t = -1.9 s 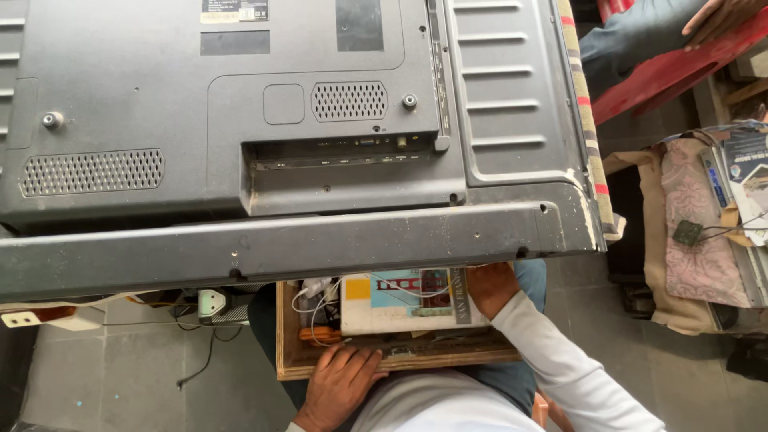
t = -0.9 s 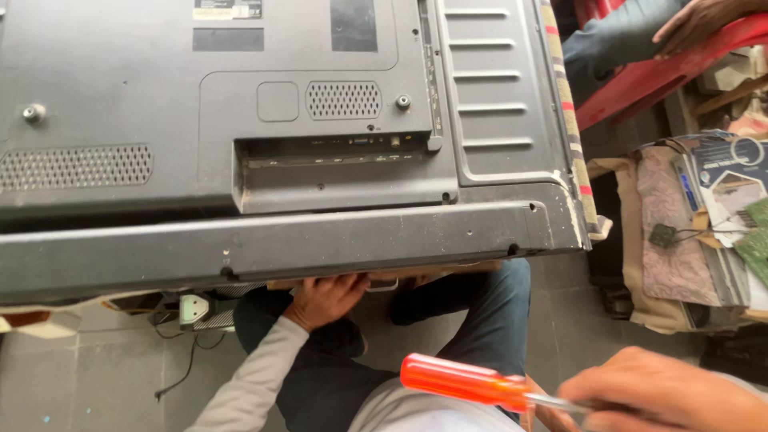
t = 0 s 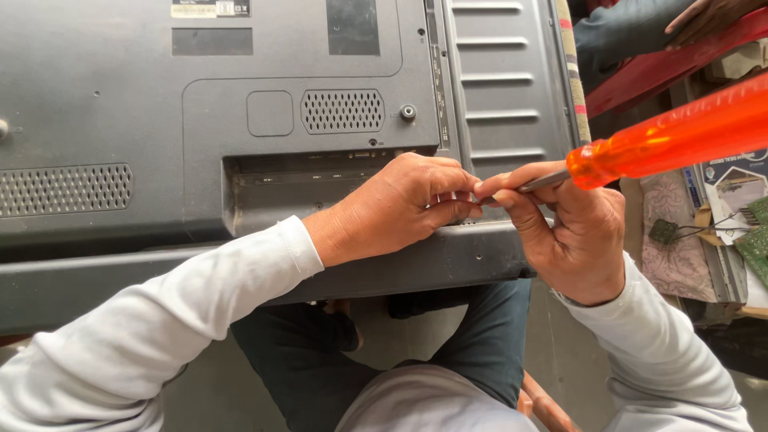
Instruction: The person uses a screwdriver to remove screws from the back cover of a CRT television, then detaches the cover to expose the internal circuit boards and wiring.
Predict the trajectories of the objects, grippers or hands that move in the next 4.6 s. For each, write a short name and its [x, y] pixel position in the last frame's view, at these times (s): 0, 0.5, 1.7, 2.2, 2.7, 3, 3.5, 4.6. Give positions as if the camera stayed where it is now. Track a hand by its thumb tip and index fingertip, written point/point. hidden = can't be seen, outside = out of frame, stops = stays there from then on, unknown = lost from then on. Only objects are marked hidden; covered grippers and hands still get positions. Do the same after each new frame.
orange-handled screwdriver: [648, 146] [634, 141] [613, 112] [598, 104] [593, 110] [609, 119] [609, 114] [574, 102]
left hand: [474, 211]/[480, 207] [475, 216]/[484, 202] [493, 199]/[501, 189] [498, 199]/[464, 193] [491, 200]/[507, 168] [486, 207]/[492, 199] [487, 209]/[485, 195] [470, 212]/[491, 168]
right hand: [502, 188]/[515, 184] [490, 188]/[503, 176] [593, 133]/[596, 63] [604, 153]/[600, 80] [631, 167]/[592, 98] [661, 148]/[582, 92] [737, 152]/[584, 110] [490, 178]/[496, 151]

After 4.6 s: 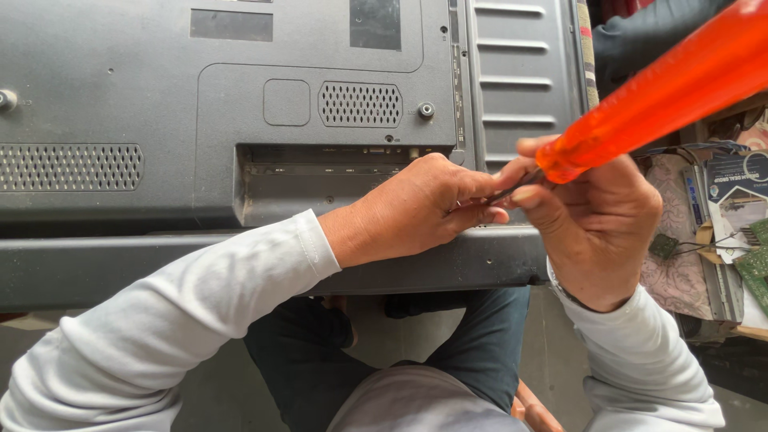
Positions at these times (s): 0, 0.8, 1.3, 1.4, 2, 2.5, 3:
orange-handled screwdriver: [630, 114] [660, 128] [646, 122] [645, 125] [644, 137] [645, 131] [656, 124]
left hand: [500, 216]/[525, 173] [458, 202]/[483, 194] [479, 224]/[485, 216] [479, 227]/[486, 217] [480, 225]/[482, 215] [486, 229]/[502, 211] [487, 224]/[488, 218]
right hand: [530, 187]/[538, 159] [562, 178]/[545, 153] [544, 186]/[539, 152] [540, 195]/[551, 151] [543, 181]/[539, 164] [546, 194]/[546, 167] [558, 182]/[536, 164]

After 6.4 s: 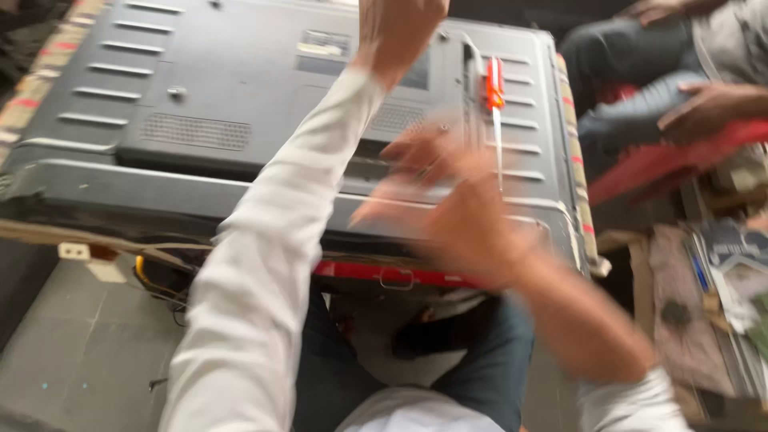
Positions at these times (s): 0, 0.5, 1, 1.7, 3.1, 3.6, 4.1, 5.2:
orange-handled screwdriver: [496, 106] [496, 106] [496, 106] outside outside outside outside outside
right hand: [396, 187]/[432, 141] [326, 399]/[341, 385] [419, 249]/[419, 253] [493, 30]/[491, 33] outside outside outside outside

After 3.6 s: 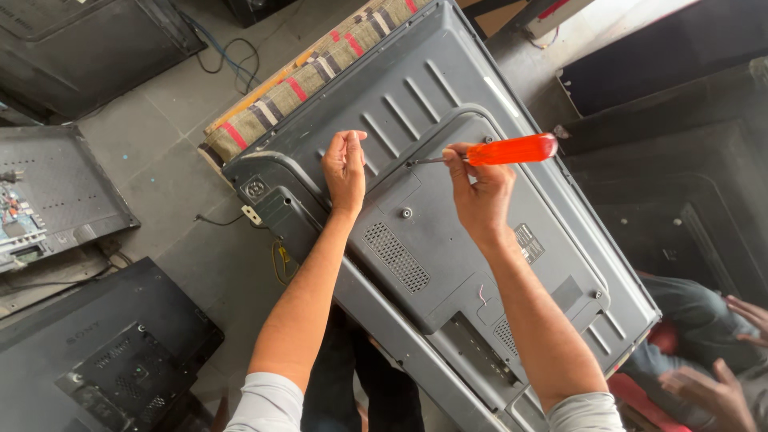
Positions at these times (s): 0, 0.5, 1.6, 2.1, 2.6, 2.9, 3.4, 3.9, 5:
orange-handled screwdriver: [492, 154] [627, 175] [600, 108] [661, 243] [629, 259] [616, 265] [615, 239] [683, 242] [672, 250]
left hand: [351, 133]/[366, 138] [358, 142]/[368, 146] [348, 163]/[350, 163] [329, 164]/[330, 166] [325, 148]/[325, 154] [331, 142]/[332, 149] [541, 222]/[548, 204] [558, 227]/[556, 223] [563, 218]/[560, 217]
right hand: [451, 150]/[452, 149] [571, 152]/[569, 153] [539, 112]/[542, 113] [596, 223]/[600, 223] [568, 237]/[576, 236] [564, 237]/[571, 238] [565, 224]/[568, 224] [689, 239]/[662, 234] [623, 237]/[647, 215]

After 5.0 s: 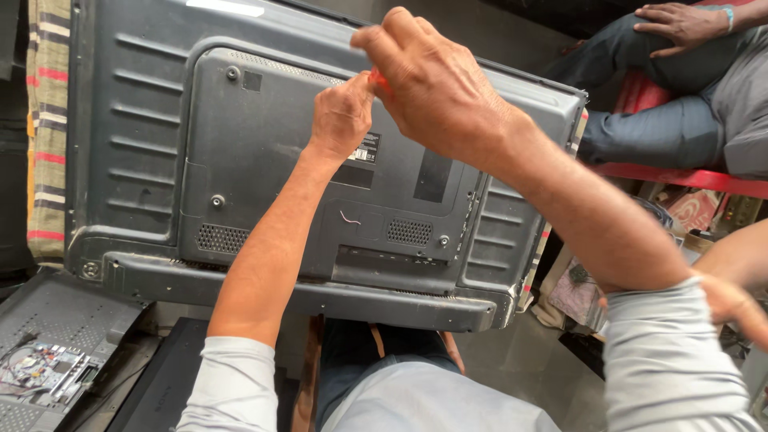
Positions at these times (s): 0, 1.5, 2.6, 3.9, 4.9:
orange-handled screwdriver: [379, 80] [402, 46] [416, 53] [349, 213] [216, 232]
left hand: [377, 81]/[376, 80] [379, 81]/[375, 72] [382, 75]/[376, 77] [270, 259]/[279, 251] [186, 268]/[177, 252]
right hand: [379, 83]/[370, 44] [383, 67]/[377, 57] [386, 66]/[380, 49] [295, 236]/[284, 235] [212, 250]/[203, 248]

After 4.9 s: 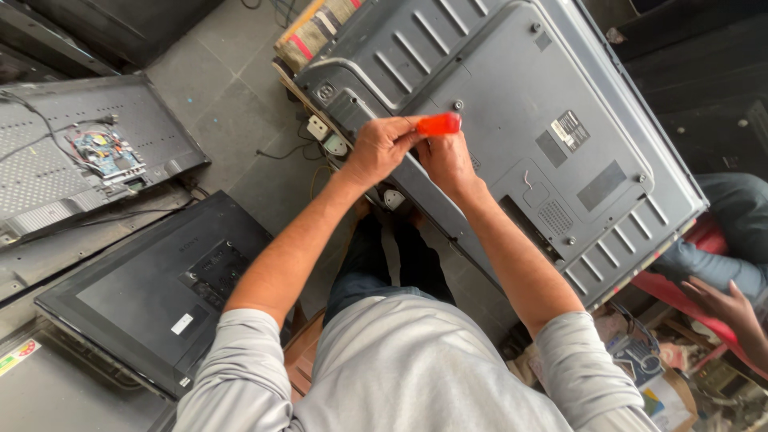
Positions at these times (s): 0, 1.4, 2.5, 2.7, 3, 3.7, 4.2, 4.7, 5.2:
orange-handled screwdriver: [434, 125] hidden [411, 139] [419, 137] [443, 143] [443, 128] [422, 133] [428, 133] [443, 131]
left hand: [425, 132]/[428, 117] [410, 132]/[402, 129] [400, 134]/[397, 131] [407, 135]/[399, 126] [395, 134]/[394, 121] [373, 117]/[380, 122] stops
right hand: [417, 136]/[414, 130] [404, 137]/[405, 110] [398, 139]/[403, 126] [404, 133]/[402, 129] [421, 138]/[419, 119] [420, 128]/[415, 118] [403, 130]/[402, 120] [407, 132]/[403, 117] [418, 129]/[415, 107]

